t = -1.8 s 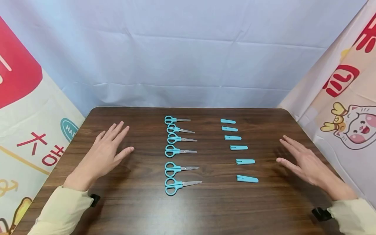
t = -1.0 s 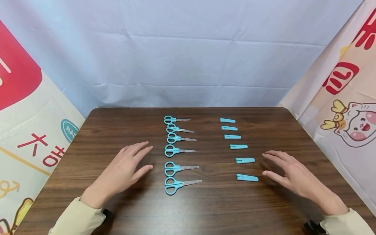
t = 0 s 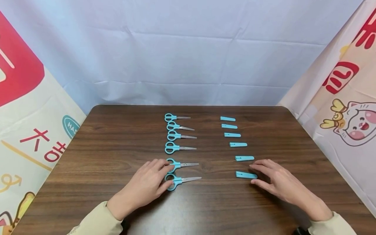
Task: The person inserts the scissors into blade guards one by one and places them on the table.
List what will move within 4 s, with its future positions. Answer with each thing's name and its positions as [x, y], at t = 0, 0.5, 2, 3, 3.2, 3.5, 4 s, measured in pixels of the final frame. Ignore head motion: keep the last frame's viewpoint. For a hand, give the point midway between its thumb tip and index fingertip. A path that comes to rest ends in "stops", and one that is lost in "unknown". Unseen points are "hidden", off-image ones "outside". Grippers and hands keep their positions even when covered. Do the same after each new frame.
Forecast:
blue-handled scissors: [180, 181] [180, 181] [180, 180] [178, 182] [178, 181] [178, 176] [185, 167]
blue plastic blade guard: [246, 175] [246, 175] [246, 175] [246, 175] [244, 174] [240, 173] [233, 167]
left hand: [178, 174] [183, 177] [182, 183] [180, 182] [180, 181] [181, 176] [186, 168]
right hand: [254, 174] [251, 175] [252, 177] [252, 176] [250, 176] [246, 175] [239, 170]

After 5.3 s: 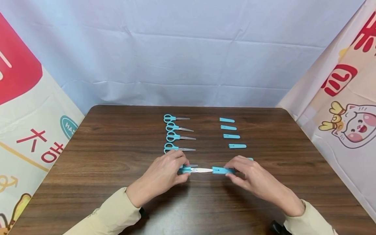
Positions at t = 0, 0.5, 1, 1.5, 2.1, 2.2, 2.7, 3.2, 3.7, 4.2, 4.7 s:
blue plastic blade guard: [223, 171] [222, 171] [218, 172] [215, 172] [215, 171] stops
right hand: [230, 173] [228, 174] [224, 174] [221, 175] [221, 174] [221, 174] [221, 174] [220, 173] stops

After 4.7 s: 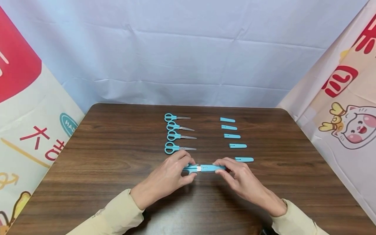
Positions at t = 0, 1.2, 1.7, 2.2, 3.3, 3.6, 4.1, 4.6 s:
blue-handled scissors: [195, 168] [195, 168] [194, 170] [190, 169] [175, 166] [164, 162] [144, 152] [128, 141]
blue plastic blade guard: [213, 168] [209, 170] [208, 171] [204, 170] [189, 164] [177, 159] [157, 146] [139, 132]
left hand: [199, 170] [199, 169] [198, 170] [194, 170] [179, 167] [167, 164] [147, 154] [132, 143]
right hand: [218, 170] [215, 172] [214, 173] [215, 172] [235, 167] [247, 165] [254, 161] [253, 160]

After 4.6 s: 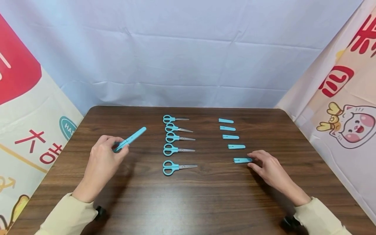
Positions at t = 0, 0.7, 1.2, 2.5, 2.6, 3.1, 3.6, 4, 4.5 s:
blue-handled scissors: [126, 142] [117, 131] [112, 128] [111, 132] stops
blue plastic blade guard: [137, 134] [125, 124] [120, 121] [115, 125] stops
left hand: [130, 145] [120, 134] [116, 129] [114, 135] [115, 135] [115, 136] [115, 137] [116, 138] [116, 134]

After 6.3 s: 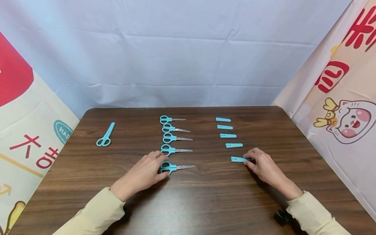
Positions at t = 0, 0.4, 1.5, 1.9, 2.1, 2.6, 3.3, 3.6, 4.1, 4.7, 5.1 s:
blue-handled scissors: [175, 168] [175, 168] [176, 168] [176, 168] [176, 169] [175, 164] [149, 232] [149, 232] [149, 232] [149, 232] [153, 231]
left hand: [173, 167] [174, 168] [176, 169] [176, 170] [175, 170] [174, 165] [172, 164] [168, 186] [166, 222] [163, 233] [165, 230]
right hand: [247, 161] [247, 161] [246, 161] [247, 161] [247, 161] [247, 162] [243, 164] [243, 166] [244, 167] stops

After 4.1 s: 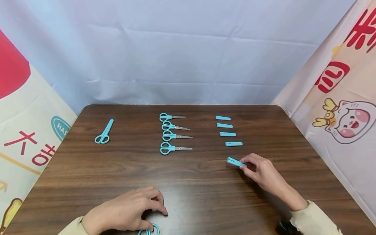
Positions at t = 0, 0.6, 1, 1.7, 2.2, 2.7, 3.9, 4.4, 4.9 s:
blue-handled scissors: [149, 232] [149, 232] [155, 231] [156, 231] [160, 225] [168, 193] [176, 158] [180, 159] [181, 162]
blue plastic blade guard: [237, 163] [238, 163] [238, 164] [238, 165] [236, 164] [234, 164] [221, 165] [217, 166] [215, 166]
left hand: [166, 221] [163, 232] [165, 230] [165, 234] [163, 214] [168, 184] [173, 155] [177, 155] [178, 157]
right hand: [244, 166] [245, 167] [245, 168] [245, 168] [244, 168] [242, 169] [229, 169] [225, 170] [223, 170]

